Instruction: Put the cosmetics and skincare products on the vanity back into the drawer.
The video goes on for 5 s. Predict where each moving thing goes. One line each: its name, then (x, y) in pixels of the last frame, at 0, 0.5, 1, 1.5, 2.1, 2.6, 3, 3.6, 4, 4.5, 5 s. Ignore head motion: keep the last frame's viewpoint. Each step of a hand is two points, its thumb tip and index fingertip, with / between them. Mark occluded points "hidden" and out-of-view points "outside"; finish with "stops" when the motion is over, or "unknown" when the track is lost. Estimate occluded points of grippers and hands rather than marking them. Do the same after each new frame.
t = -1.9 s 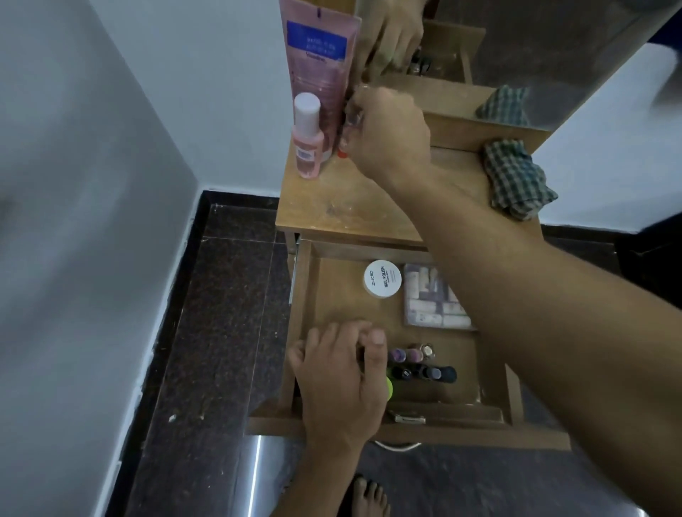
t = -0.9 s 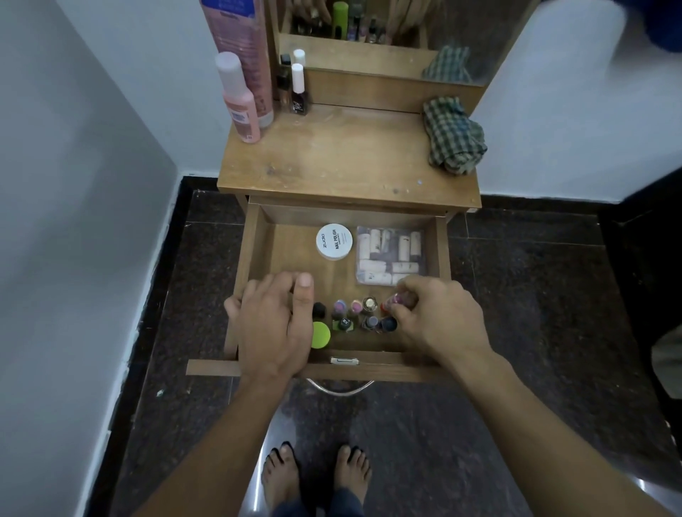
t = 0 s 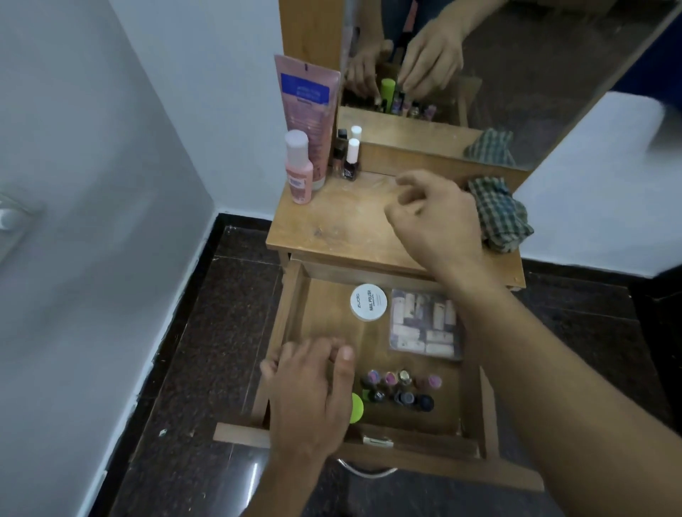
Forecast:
dark nail polish with white cap: (352, 160) (350, 159) (423, 265) (406, 407) (384, 413) (377, 414) stops
small pink bottle with white cap: (298, 168) (298, 168) (298, 168) (298, 168) (298, 168) (298, 168) (298, 168) (295, 169) (296, 170) (401, 290) (336, 285)
left hand: (342, 341)/(351, 349) (336, 338)/(348, 346) (330, 342)/(345, 348) (337, 347)/(346, 352) (338, 345)/(346, 351) (339, 344)/(349, 352) (337, 346)/(347, 353) (333, 338)/(346, 347) (313, 340)/(334, 336) (319, 335)/(332, 335) (330, 337)/(337, 340)
right hand: (391, 201)/(394, 178) (354, 144)/(346, 135) (432, 254)/(430, 239) (413, 413)/(406, 398) (390, 424)/(387, 420) (386, 430)/(387, 423) (388, 418)/(395, 410) (287, 143)/(293, 137) (288, 142)/(296, 123) (430, 292)/(436, 282) (355, 285)/(363, 285)

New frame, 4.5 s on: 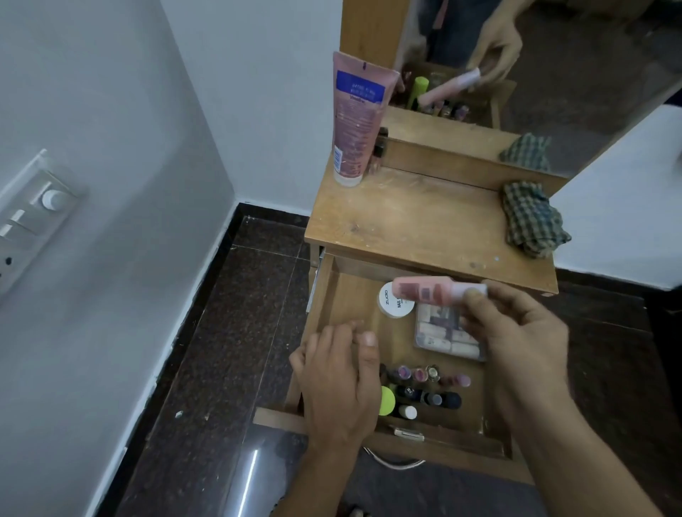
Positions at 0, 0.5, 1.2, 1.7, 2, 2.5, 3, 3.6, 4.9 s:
small pink bottle with white cap: (437, 290) (364, 281) stops
large pink tube with blue label: (358, 117) (358, 117) (358, 117) (357, 117) (369, 103) (427, 311) (400, 297) (400, 312) (384, 312)
peach nail polish with black cap: (376, 157) (376, 157) (376, 157) (376, 157) (376, 157) (376, 157) (376, 157) (376, 157) (375, 208)
left hand: (365, 330)/(370, 330) (374, 332)/(374, 336) (375, 333)/(376, 337) (373, 331)/(377, 328) (369, 329)/(372, 326) (392, 336)/(378, 304) (362, 314)/(371, 272) (365, 328)/(367, 289) (344, 286)/(335, 273)
right hand: (471, 294)/(477, 285) (387, 283)/(394, 283) (400, 279)/(405, 285) (346, 116)/(370, 102) (365, 111)/(377, 108) (432, 319)/(428, 324) (393, 311)/(396, 310) (440, 313)/(444, 313) (379, 197)/(380, 200)

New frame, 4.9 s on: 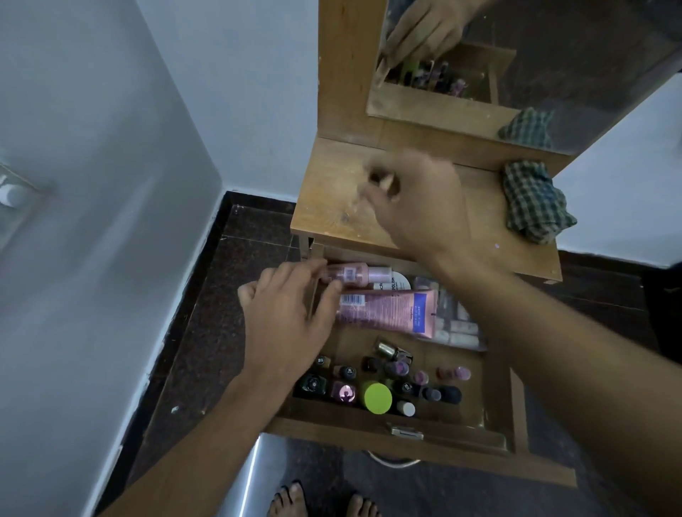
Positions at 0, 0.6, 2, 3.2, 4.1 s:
large pink tube with blue label: (382, 310) (382, 310) (369, 314) (361, 315) (392, 335)
peach nail polish with black cap: (365, 194) (342, 340) hidden hidden hidden
nail polish with silver cap: (393, 352) (393, 352) (393, 352) (393, 352) (430, 323)
left hand: (334, 281)/(324, 266) (284, 328)/(307, 323) (290, 334)/(308, 340) (299, 335)/(313, 340) (437, 327)/(416, 322)
right hand: (369, 182)/(370, 185) (338, 341)/(337, 335) (407, 349)/(393, 342) (416, 359)/(375, 339) (420, 340)/(418, 297)

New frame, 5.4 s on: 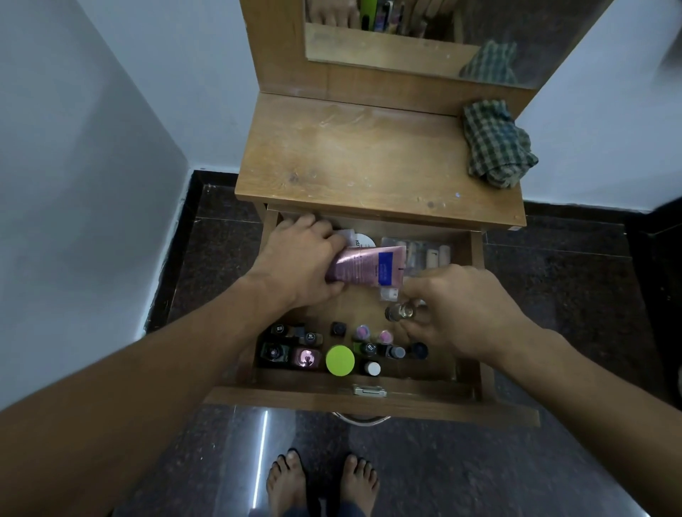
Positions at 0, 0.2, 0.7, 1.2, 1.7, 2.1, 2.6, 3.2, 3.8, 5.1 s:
large pink tube with blue label: (360, 265) (360, 265) (360, 267) (339, 264) (311, 266) (311, 266) (311, 266) (311, 266) (311, 266) (337, 276)
nail polish with silver cap: (400, 311) (403, 324) (400, 327) hidden hidden hidden hidden hidden hidden hidden
left hand: (348, 282)/(345, 238) (353, 280)/(349, 232) (349, 281)/(348, 231) (333, 279)/(330, 228) (249, 269)/(234, 248) (206, 298)/(222, 288) (208, 300)/(226, 292) (207, 301)/(229, 293) (203, 303)/(229, 294) (261, 305)/(265, 300)
right hand: (393, 314)/(397, 299) (392, 322)/(391, 309) (393, 331)/(397, 315) (340, 300)/(335, 300) (328, 330)/(326, 315) (291, 328)/(307, 323) (287, 331)/(298, 322) (287, 317)/(296, 313) (292, 311)/(297, 314) (367, 270)/(359, 269)

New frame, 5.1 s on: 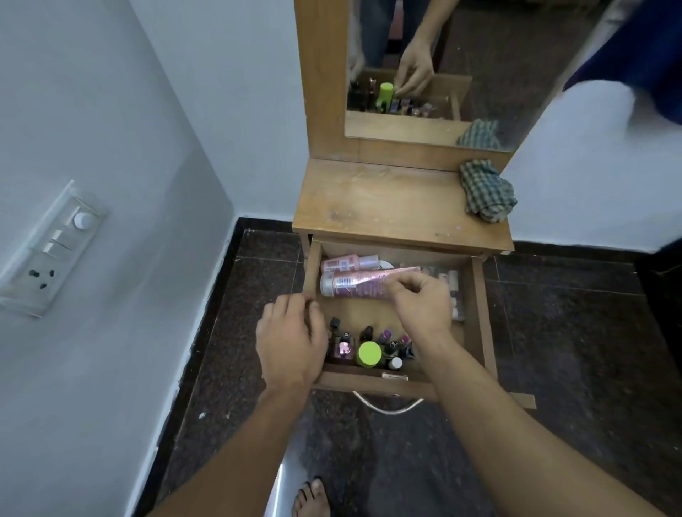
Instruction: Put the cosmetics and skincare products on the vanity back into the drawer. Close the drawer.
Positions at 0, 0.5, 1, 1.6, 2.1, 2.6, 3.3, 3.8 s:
wooden drawer with metal handle: (394, 323) (394, 323) (394, 323) (396, 293) (396, 272) (396, 264) (392, 259) (398, 255)
left hand: (312, 304)/(313, 303) (386, 381)/(391, 413) (369, 394)/(372, 403) (373, 352)/(380, 361) (374, 317)/(383, 325) (375, 280)/(384, 290) (377, 258)/(383, 267) (387, 250)/(374, 270)
right hand: (390, 280)/(384, 279) (442, 381)/(427, 392) (406, 402)/(393, 410) (399, 356)/(389, 368) (406, 321)/(396, 331) (407, 287)/(398, 297) (403, 265)/(402, 276) (410, 258)/(409, 280)

